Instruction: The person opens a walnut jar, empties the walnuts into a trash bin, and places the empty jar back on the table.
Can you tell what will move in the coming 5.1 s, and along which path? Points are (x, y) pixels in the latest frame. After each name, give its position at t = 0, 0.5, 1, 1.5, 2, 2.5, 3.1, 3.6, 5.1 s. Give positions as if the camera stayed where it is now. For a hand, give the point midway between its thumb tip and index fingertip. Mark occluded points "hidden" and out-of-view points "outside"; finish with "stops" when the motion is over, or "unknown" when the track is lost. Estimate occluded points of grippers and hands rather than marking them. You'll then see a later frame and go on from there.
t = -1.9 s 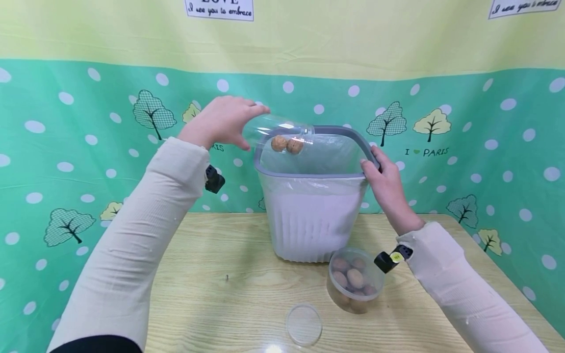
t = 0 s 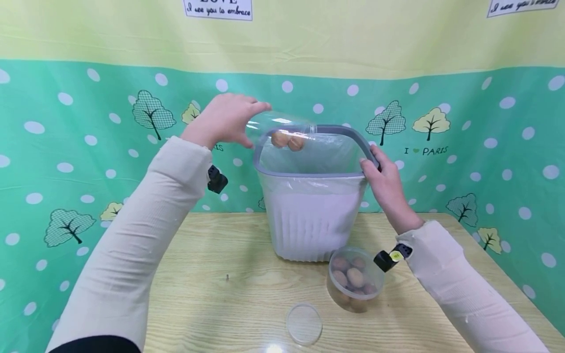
clear plastic jar: (280, 130) (278, 132) (278, 131) (280, 129) (286, 131) (281, 121) (262, 113) (244, 122) (237, 190)
left hand: (257, 127) (256, 128) (255, 128) (258, 124) (263, 125) (258, 124) (243, 123) (231, 135) (231, 203)

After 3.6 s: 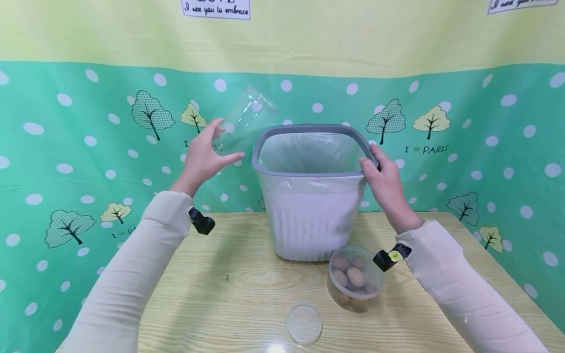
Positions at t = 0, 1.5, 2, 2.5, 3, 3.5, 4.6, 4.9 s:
clear plastic jar: (243, 122) (236, 190) (242, 206) (243, 211) (239, 212) stops
left hand: (229, 134) (231, 203) (236, 213) (238, 217) (235, 220) (235, 224) (226, 240) (230, 250)
right hand: (366, 147) (366, 148) (367, 147) (367, 147) (367, 147) (367, 147) (374, 163) (375, 194)

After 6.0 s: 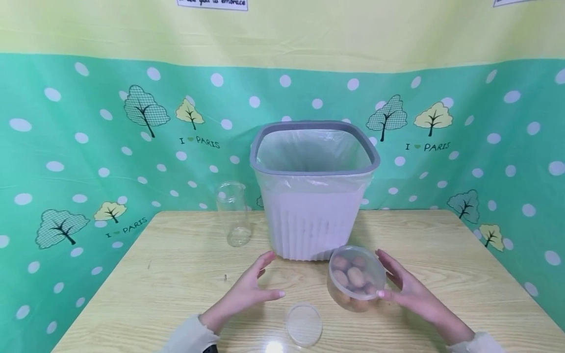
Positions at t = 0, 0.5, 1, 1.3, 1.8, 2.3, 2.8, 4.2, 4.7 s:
round lidded plastic tub of nuts: (356, 278) (356, 278) (356, 278) (357, 278) (357, 278) (357, 278) (357, 278) (348, 281) (343, 280)
left hand: (276, 273) (308, 275) (329, 275) (339, 275) (343, 272) (344, 273) (345, 272) (340, 277) (334, 282)
right hand: (377, 272) (372, 277) (369, 278) (367, 279) (366, 281) (366, 280) (365, 280) (359, 283) (353, 283)

